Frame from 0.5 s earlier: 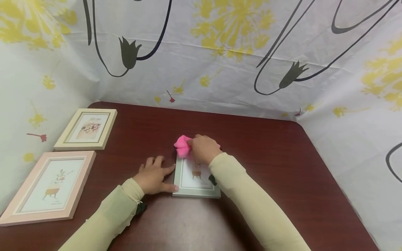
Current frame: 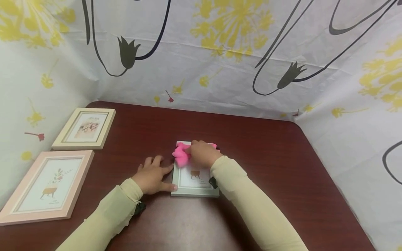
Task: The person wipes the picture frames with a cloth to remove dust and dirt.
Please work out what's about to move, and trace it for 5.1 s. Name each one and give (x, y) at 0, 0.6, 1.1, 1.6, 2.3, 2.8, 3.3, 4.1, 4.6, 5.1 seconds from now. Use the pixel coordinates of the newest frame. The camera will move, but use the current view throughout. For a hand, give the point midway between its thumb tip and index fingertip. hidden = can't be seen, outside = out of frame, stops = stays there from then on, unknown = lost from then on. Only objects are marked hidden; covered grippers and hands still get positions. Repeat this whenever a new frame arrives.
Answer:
pink cloth: (187, 153) (188, 177) (202, 160) (185, 152) (193, 179) (195, 188) (203, 183) (190, 186) (220, 178) (197, 185)
right hand: (192, 159) (194, 182) (206, 164) (191, 158) (197, 186) (198, 191) (207, 187) (193, 192) (221, 185) (200, 189)

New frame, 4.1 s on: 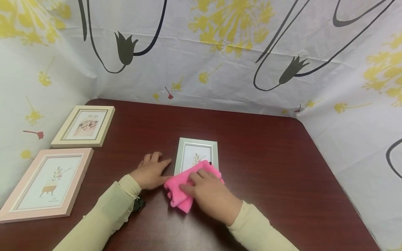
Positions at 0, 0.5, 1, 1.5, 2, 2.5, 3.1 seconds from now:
pink cloth: (190, 184) (220, 175) (196, 182) (216, 181) (196, 183) (214, 180) hidden
right hand: (192, 190) (221, 182) (199, 187) (217, 186) (199, 187) (214, 183) unknown

